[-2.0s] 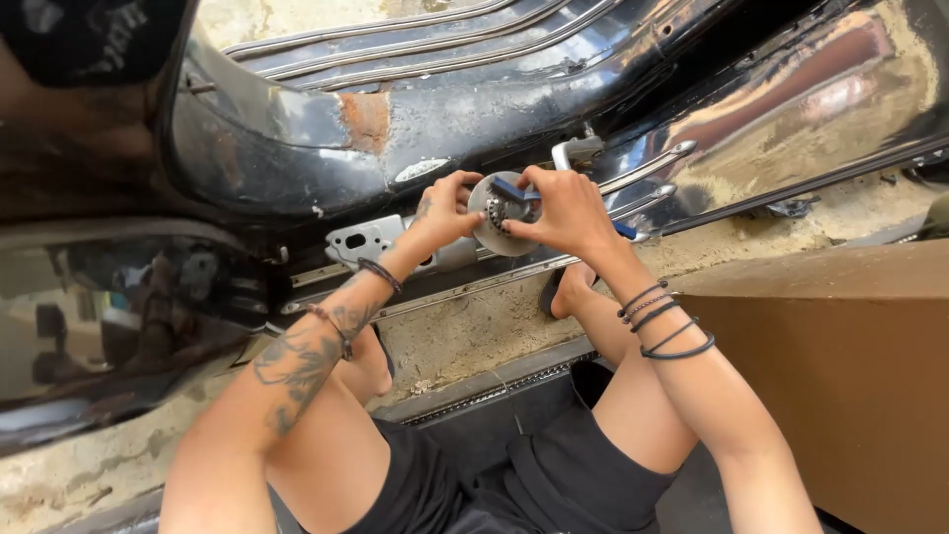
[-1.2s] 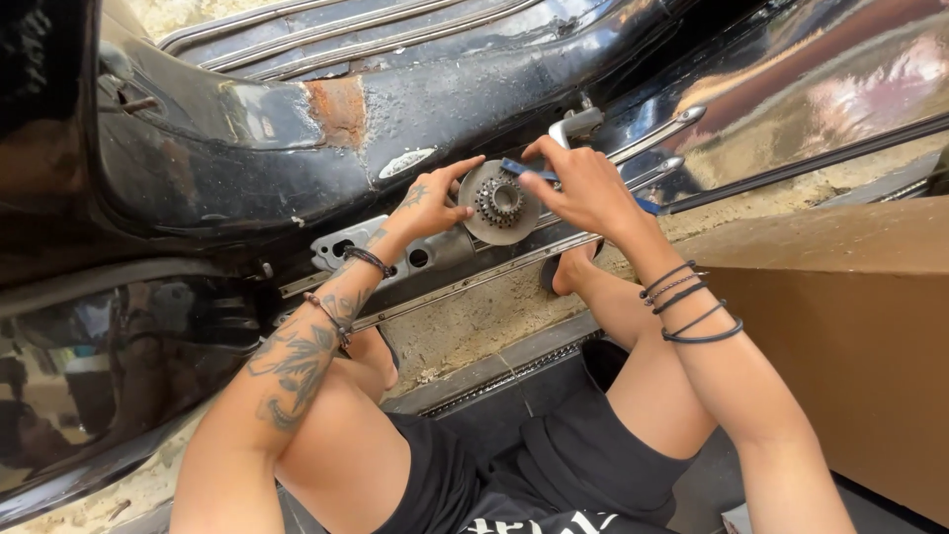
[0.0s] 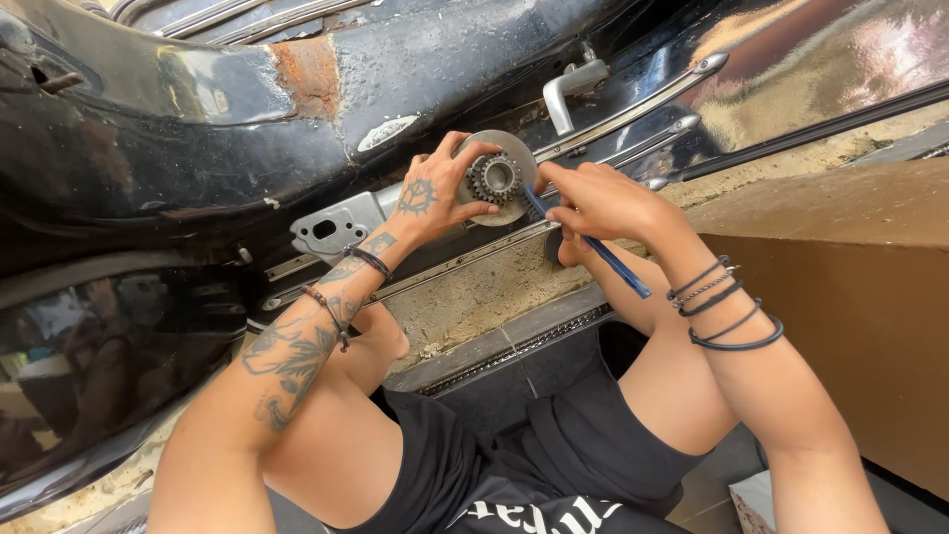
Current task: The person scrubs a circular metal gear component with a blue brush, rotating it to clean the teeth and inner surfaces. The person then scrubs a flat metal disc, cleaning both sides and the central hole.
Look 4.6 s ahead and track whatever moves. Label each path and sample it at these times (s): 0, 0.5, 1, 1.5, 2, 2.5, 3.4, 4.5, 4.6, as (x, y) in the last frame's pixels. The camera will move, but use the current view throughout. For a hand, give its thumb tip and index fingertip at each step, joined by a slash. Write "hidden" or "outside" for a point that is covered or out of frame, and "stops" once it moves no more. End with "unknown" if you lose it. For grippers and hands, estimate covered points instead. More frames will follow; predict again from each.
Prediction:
metal disc with central gear: (497, 178) (493, 174) (495, 176) (485, 159) (488, 154) (492, 149) (493, 163) (492, 172) (492, 172)
blue brush: (583, 239) (585, 224) (579, 136) (645, 202) (601, 203) (598, 180) (576, 195) (571, 206) (575, 196)
left hand: (503, 211)/(497, 150) (501, 208)/(494, 146) (494, 210)/(497, 145) (498, 145)/(500, 107) (508, 144)/(506, 111) (510, 137)/(507, 113) (493, 124)/(490, 133) (487, 130)/(483, 137) (487, 131)/(484, 137)
right hand: (556, 214)/(541, 198) (559, 196)/(540, 166) (539, 122)/(542, 117) (635, 211)/(613, 210) (569, 202)/(569, 206) (571, 190)/(568, 185) (585, 219)/(582, 213) (555, 208)/(551, 195) (566, 199)/(559, 191)

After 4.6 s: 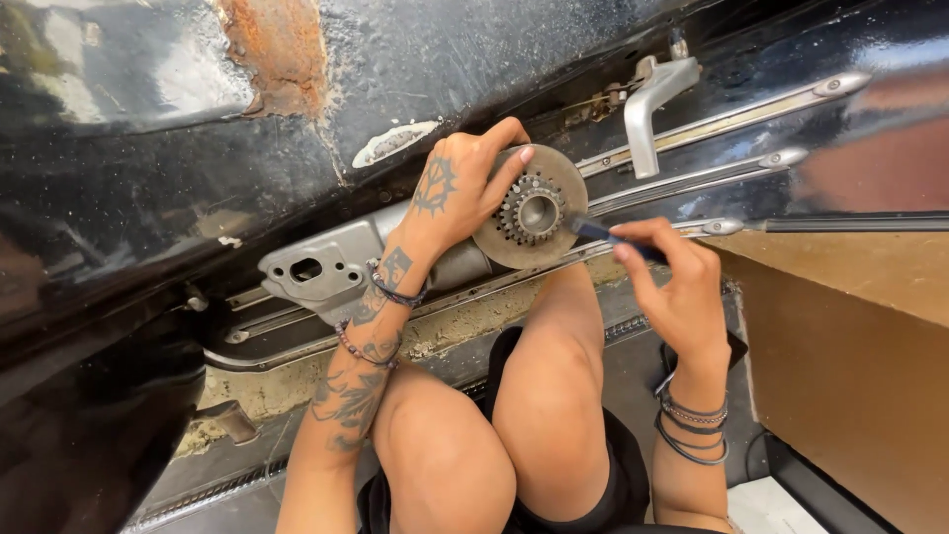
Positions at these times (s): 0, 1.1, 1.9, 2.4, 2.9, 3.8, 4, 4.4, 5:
metal disc with central gear: (531, 206) (529, 209) (514, 214) (512, 207) (514, 206) (533, 197) (547, 178) (551, 203) (517, 209)
blue brush: (635, 246) (652, 253) (608, 289) (610, 295) (619, 268) (880, 426) (655, 259) (590, 260) (595, 264)
left hand: (531, 153)/(522, 155) (530, 153)/(522, 157) (514, 159)/(490, 165) (504, 144)/(474, 168) (497, 147)/(466, 171) (552, 198)/(561, 139) (551, 206)/(567, 142) (557, 270)/(557, 161) (512, 262)/(550, 141)
right hand: (621, 247)/(614, 236) (597, 237)/(610, 238) (587, 268)/(573, 241) (594, 278)/(575, 257) (598, 264)/(585, 236) (857, 438)/(874, 379) (645, 277)/(637, 229) (583, 224)/(575, 185) (578, 224)/(569, 184)

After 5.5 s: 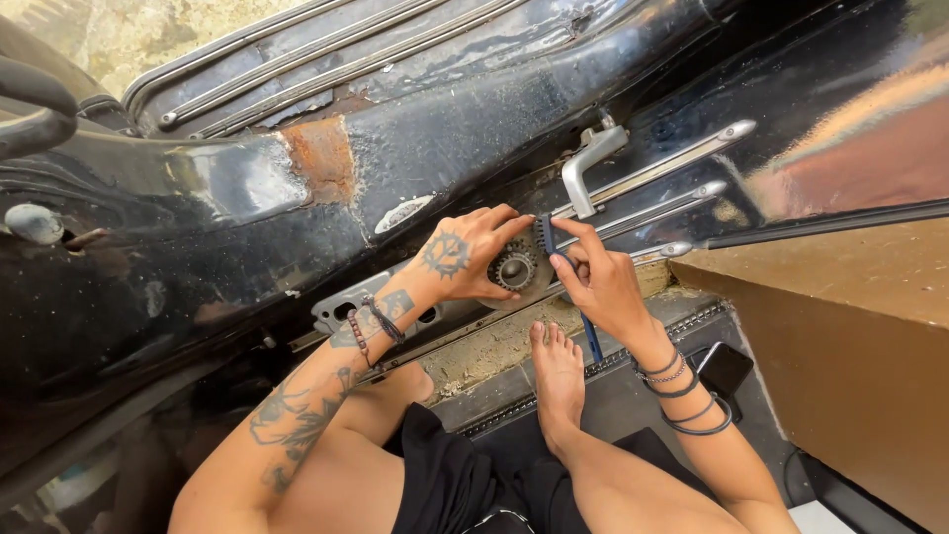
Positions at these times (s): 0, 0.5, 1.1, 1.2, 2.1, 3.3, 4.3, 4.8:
metal disc with central gear: (513, 266) (517, 260) (510, 241) (504, 237) (439, 263) (504, 293) (511, 321) (567, 349)
blue brush: (568, 282) (577, 287) (573, 253) (567, 253) (554, 275) (586, 265) (594, 273) (684, 336)
left hand: (515, 298)/(528, 220) (526, 294)/(527, 213) (516, 267)/(511, 190) (512, 262)/(505, 185) (409, 240)/(473, 202) (478, 269)/(534, 253) (501, 288)/(541, 303) (549, 324)/(582, 316)
right hand: (557, 258)/(553, 227) (558, 266)/(554, 228) (535, 280)/(555, 242) (523, 287)/(553, 246) (543, 306)/(555, 243) (573, 259)/(571, 256) (581, 264)/(576, 260) (605, 370)/(637, 313)

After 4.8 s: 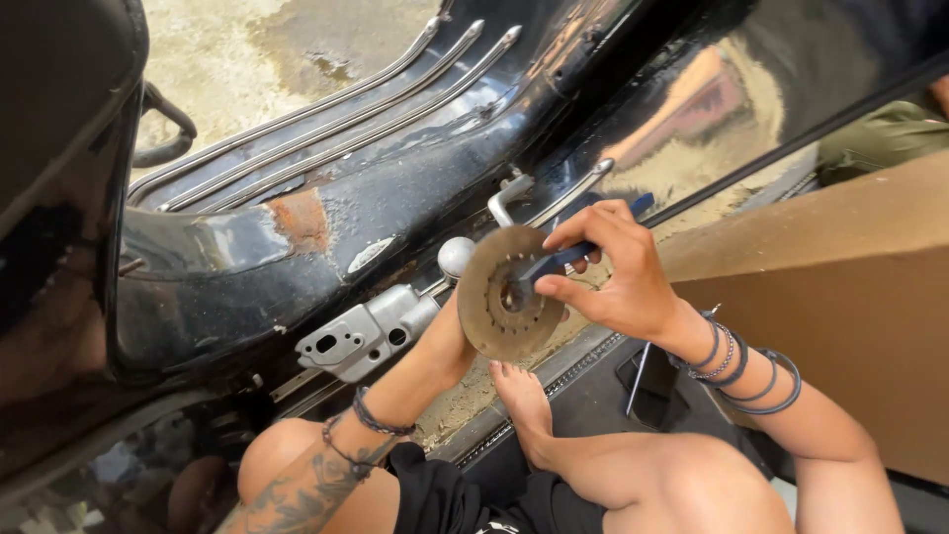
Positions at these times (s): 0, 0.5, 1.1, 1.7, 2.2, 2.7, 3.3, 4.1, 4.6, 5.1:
metal disc with central gear: (510, 294) (515, 370) (448, 322) (451, 287) (456, 283) (412, 271) (423, 278) (417, 279) (384, 252) (408, 231)
blue brush: (575, 252) (572, 272) (461, 269) (488, 244) (506, 219) (521, 193) (463, 253) (513, 174) (482, 192) (451, 269)
left hand: (493, 272)/(517, 272) (522, 337)/(540, 317) (471, 305)/(469, 307) (471, 271)/(475, 245) (463, 263)/(464, 234) (452, 260)/(448, 229) (431, 260)/(435, 289) (444, 261)/(451, 255) (395, 208)/(413, 202) (377, 208)/(406, 195)
right hand: (533, 285)/(546, 248) (489, 346)/(514, 303) (424, 347)/(451, 293) (444, 354)/(461, 300) (453, 313)/(478, 264) (455, 278)/(495, 238) (428, 353)/(449, 306) (459, 244)/(492, 205) (415, 247)/(432, 213) (413, 325)/(413, 256)

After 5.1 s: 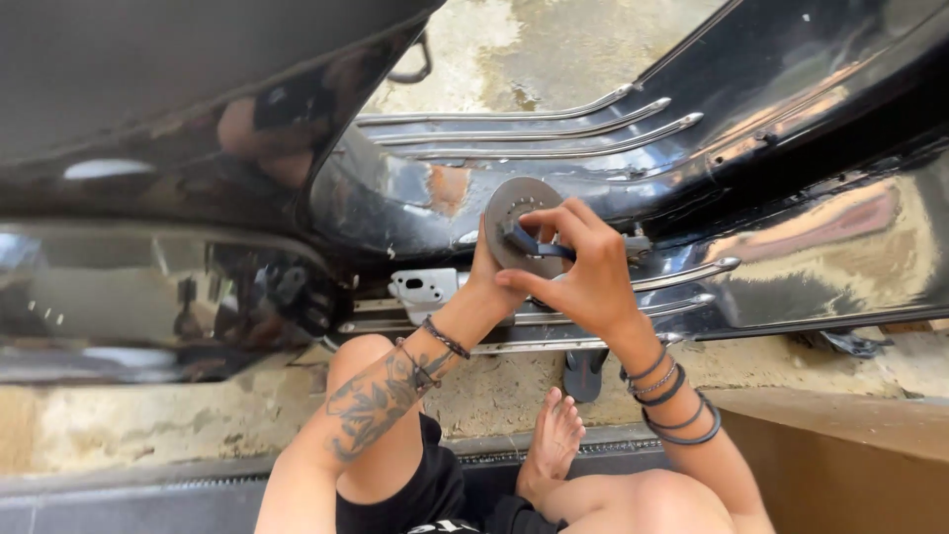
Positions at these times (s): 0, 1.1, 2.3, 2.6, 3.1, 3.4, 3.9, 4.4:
metal disc with central gear: (525, 227) (758, 284) (512, 302) (482, 244) (493, 224) (482, 219) (508, 279) (498, 280)
blue brush: (546, 248) (933, 212) (590, 253) (608, 223) (519, 279) (554, 279) (603, 238) (555, 218)
left hand: (511, 196)/(538, 200) (771, 312)/(769, 245) (518, 348)/(478, 320) (502, 290)/(515, 216) (424, 198)/(498, 212) (413, 194)/(490, 208) (456, 220)/(486, 240) (457, 226)/(511, 292)
right hand: (495, 275)/(523, 223) (838, 226)/(888, 155) (510, 294)/(527, 280) (569, 235)/(582, 227) (503, 278)/(501, 276) (510, 290)/(521, 280) (549, 247)/(567, 228) (477, 267)/(515, 249)

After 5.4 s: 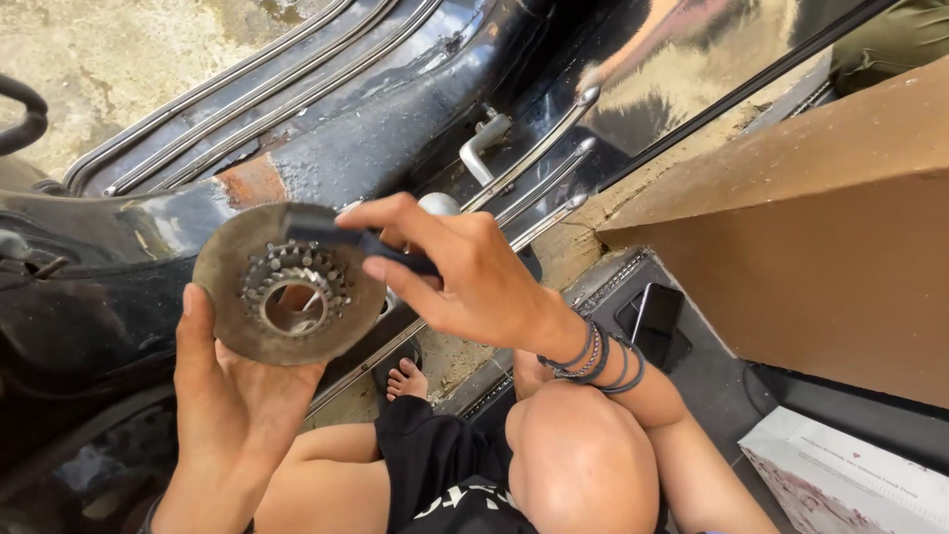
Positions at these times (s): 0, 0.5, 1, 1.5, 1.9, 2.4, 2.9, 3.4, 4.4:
metal disc with central gear: (289, 285) (327, 339) (354, 308) (381, 301) (288, 277) (280, 280) (254, 292) (249, 306) (313, 336)
blue brush: (378, 246) (348, 162) (389, 170) (382, 151) (446, 202) (413, 298) (387, 338) (391, 339) (413, 245)
left hand: (196, 287)/(269, 245) (213, 285)/(331, 271) (260, 289)/(374, 253) (305, 269)/(389, 258) (160, 284)/(295, 222) (165, 282)/(298, 218) (126, 322)/(200, 199) (162, 360)/(221, 205) (216, 328)/(349, 222)
right hand: (368, 262)/(351, 219) (232, 302)/(274, 274) (312, 291)/(331, 238) (339, 239)/(347, 202) (396, 235)/(388, 213) (417, 317)/(367, 289) (387, 348)/(322, 325) (402, 333)/(336, 331) (430, 261)/(372, 246)

